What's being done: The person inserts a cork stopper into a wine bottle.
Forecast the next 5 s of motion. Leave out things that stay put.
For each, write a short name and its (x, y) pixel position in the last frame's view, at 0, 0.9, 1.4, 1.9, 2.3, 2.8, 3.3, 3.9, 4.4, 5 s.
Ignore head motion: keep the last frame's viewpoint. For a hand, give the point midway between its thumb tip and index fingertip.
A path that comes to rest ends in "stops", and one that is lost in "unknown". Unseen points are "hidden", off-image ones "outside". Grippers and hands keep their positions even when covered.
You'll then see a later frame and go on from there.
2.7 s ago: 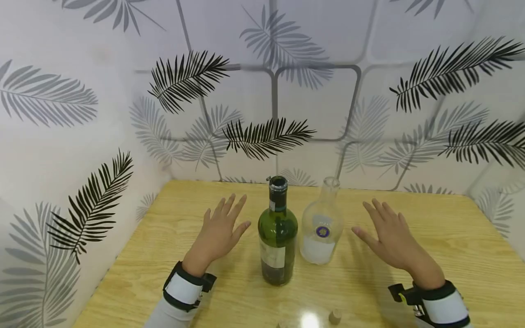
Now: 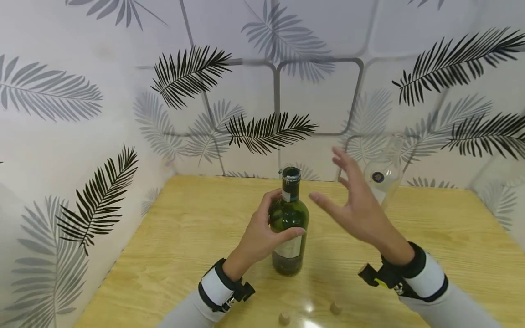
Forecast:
green wine bottle: (289, 228) (298, 228) (299, 228) (299, 231) (298, 231) (300, 232) (300, 232) (305, 237) (306, 237) (310, 237)
cork stopper: (336, 308) (336, 308) (330, 290) (323, 268) (315, 244) (306, 165) (305, 169) hidden hidden (317, 174)
left hand: (295, 204) (297, 224) (299, 225) (298, 225) (298, 225) (298, 224) (298, 224) (303, 227) (304, 227) (306, 224)
right hand: (320, 169) (293, 210) (326, 282) (324, 301) (307, 239) (303, 164) (299, 171) (308, 179) stops

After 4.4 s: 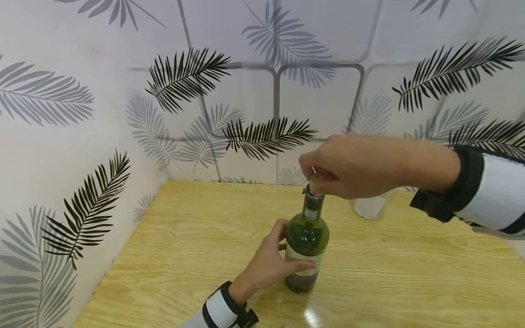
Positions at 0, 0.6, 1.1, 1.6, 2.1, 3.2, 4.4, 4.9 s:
green wine bottle: (307, 244) (311, 246) (312, 243) (318, 243) (322, 246) (304, 193) (298, 171) (298, 171)
clear glass bottle: (371, 204) (371, 204) (371, 204) (371, 204) (371, 204) (371, 204) (371, 204) (385, 191)
cork stopper: hidden (322, 182) (323, 181) (323, 180) (326, 182) (298, 135) (293, 119) (293, 119)
cork stopper: outside outside outside outside outside outside outside (289, 316)
left hand: (305, 235) (307, 231) (309, 232) (310, 233) (310, 232) (289, 195) (292, 317) (293, 308)
right hand: (310, 189) (311, 191) (314, 188) (314, 188) (310, 189) (294, 180) (388, 160) (371, 174)

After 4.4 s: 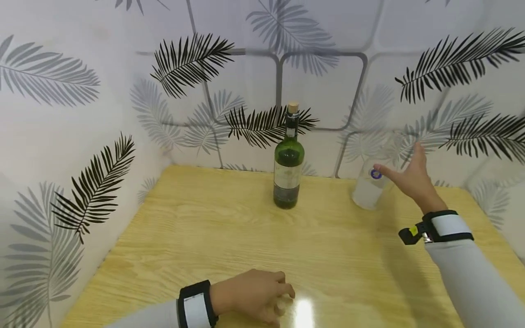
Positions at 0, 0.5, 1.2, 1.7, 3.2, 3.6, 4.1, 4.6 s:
clear glass bottle: (376, 174) (374, 179) (320, 238) (310, 242) stops
cork stopper: (278, 310) (283, 297) (305, 239) (324, 187) hidden (320, 190) stops
left hand: (286, 299) (287, 290) (323, 207) (329, 187) (320, 197) (325, 196) (322, 198) (321, 196)
right hand: (388, 153) (370, 166) (316, 215) (306, 228) (304, 222) (307, 223) stops

